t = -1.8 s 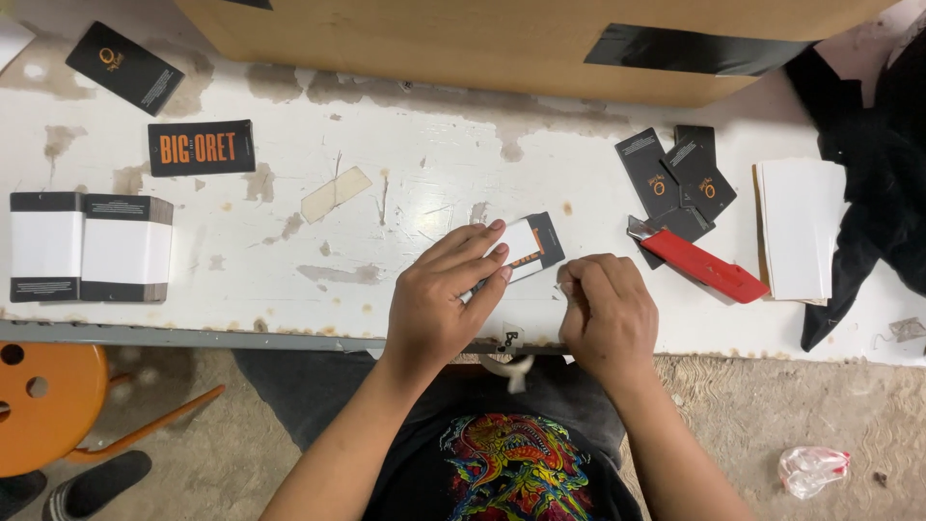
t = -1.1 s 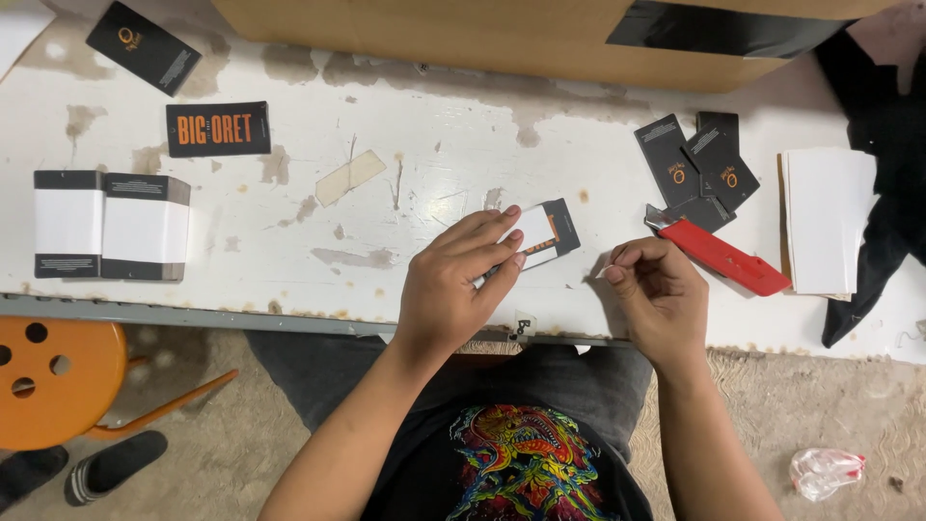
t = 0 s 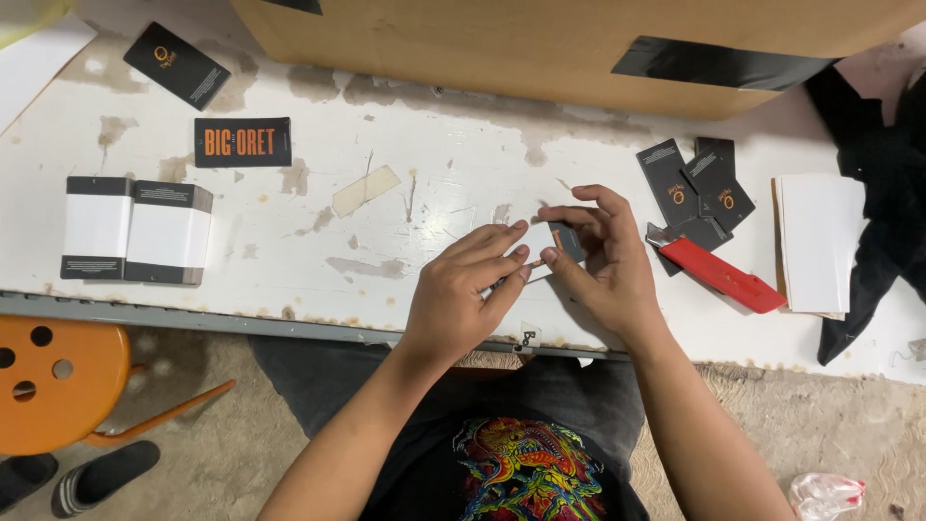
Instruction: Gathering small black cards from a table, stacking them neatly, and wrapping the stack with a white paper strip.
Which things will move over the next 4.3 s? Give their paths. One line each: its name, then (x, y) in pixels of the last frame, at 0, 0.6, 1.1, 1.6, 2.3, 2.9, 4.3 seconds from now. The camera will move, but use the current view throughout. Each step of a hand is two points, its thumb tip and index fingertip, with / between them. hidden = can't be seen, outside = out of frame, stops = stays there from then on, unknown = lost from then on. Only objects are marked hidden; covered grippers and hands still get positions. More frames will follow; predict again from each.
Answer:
right hand: (543, 250)/(574, 194) (543, 252)/(572, 199) (548, 268)/(550, 266) (545, 266)/(545, 260) (547, 266)/(553, 229) (550, 281)/(535, 259) (559, 312)/(543, 277)

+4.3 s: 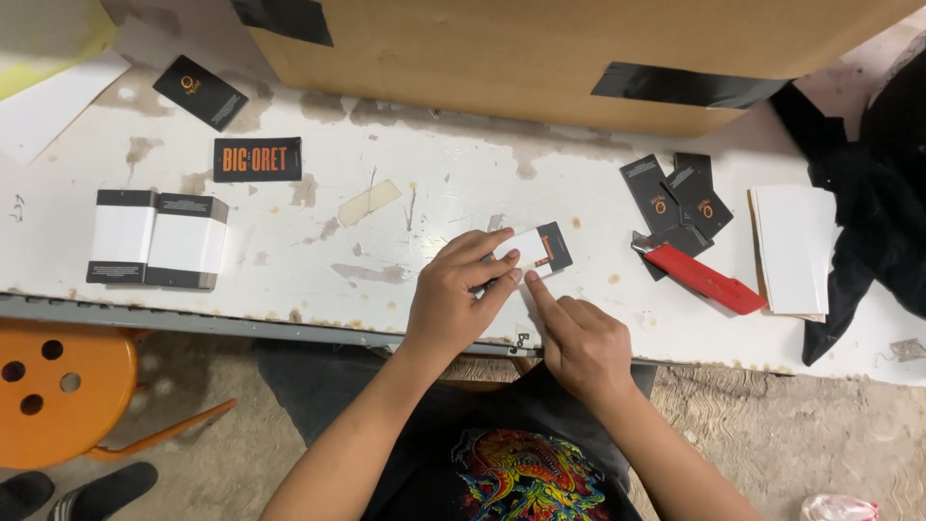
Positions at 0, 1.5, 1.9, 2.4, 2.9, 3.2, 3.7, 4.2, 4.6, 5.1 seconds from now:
stack of black cards with white paper band: (530, 253) (523, 269) (528, 272) (536, 275) (533, 271) (531, 268) (517, 264) (527, 264) (521, 268) (540, 269)
left hand: (516, 268)/(519, 255) (552, 298)/(526, 237) (547, 301)/(518, 268) (558, 300)/(532, 255) (557, 303)/(535, 243) (550, 319)/(533, 247) (515, 321)/(474, 204) (481, 239)/(488, 203) (476, 255)/(469, 214) (527, 298)/(510, 256)
right hand: (547, 307)/(531, 274) (568, 260)/(572, 162) (463, 204)/(471, 164) (565, 190)/(525, 160) (504, 244)/(504, 183) (591, 241)/(552, 176) (539, 281)/(536, 220) (599, 225)/(542, 172) (637, 230)/(580, 185) (537, 296)/(565, 215)

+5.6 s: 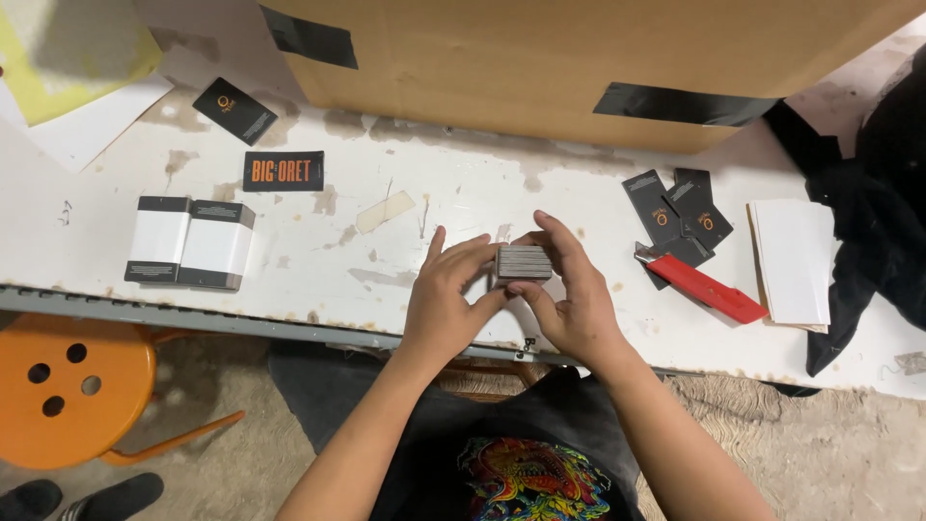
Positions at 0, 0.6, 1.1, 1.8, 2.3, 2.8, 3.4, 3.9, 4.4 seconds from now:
stack of black cards with white paper band: (522, 263) (529, 243) (526, 243) (529, 253) (528, 252) (520, 254) (529, 252) (522, 247) (509, 244)
red utility knife: (702, 285) (702, 285) (689, 288) (606, 252) (572, 219) (544, 228) (605, 226) (610, 232) (539, 208)
left hand: (521, 291)/(504, 246) (514, 263)/(504, 224) (544, 264)/(531, 231) (546, 271)/(530, 235) (542, 272)/(528, 238) (540, 273)/(524, 238) (557, 282)/(524, 216) (521, 266)/(506, 232) (514, 264)/(500, 231)
right hand: (519, 282)/(547, 215) (515, 274)/(538, 212) (697, 317)/(718, 289) (610, 282)/(635, 250) (587, 260)/(587, 219) (566, 282)/(566, 239) (616, 266)/(620, 223) (627, 275)/(634, 232) (567, 255)/(566, 214)

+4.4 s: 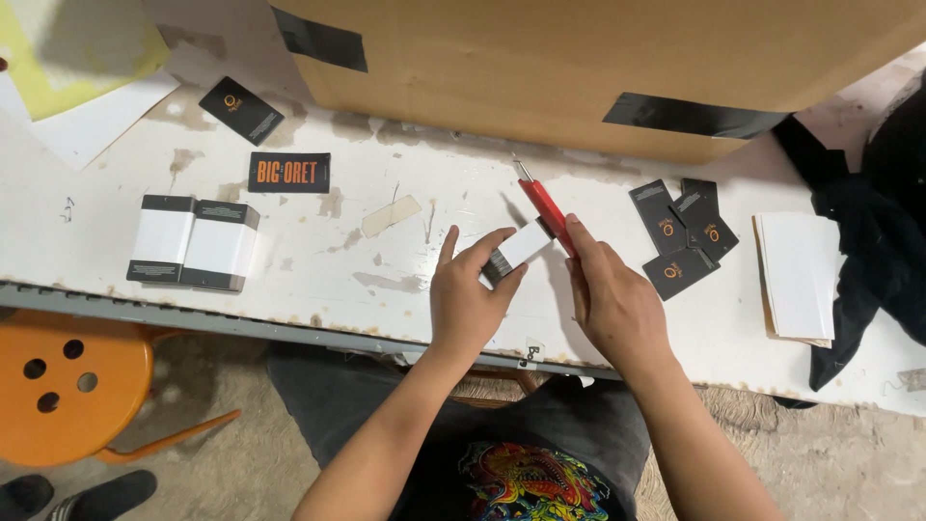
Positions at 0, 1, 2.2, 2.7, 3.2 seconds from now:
stack of black cards with white paper band: (518, 249) (520, 241) (533, 240) (533, 241) (502, 262)
red utility knife: (550, 214) (500, 248) (538, 216) (559, 207) (596, 207)
left hand: (522, 269)/(509, 236) (518, 272)/(500, 247) (547, 258)/(524, 226) (545, 257)/(524, 225) (512, 239)/(507, 243)
right hand: (576, 262)/(576, 221) (534, 300)/(528, 259) (575, 272)/(575, 225) (595, 260)/(591, 216) (570, 272)/(619, 209)

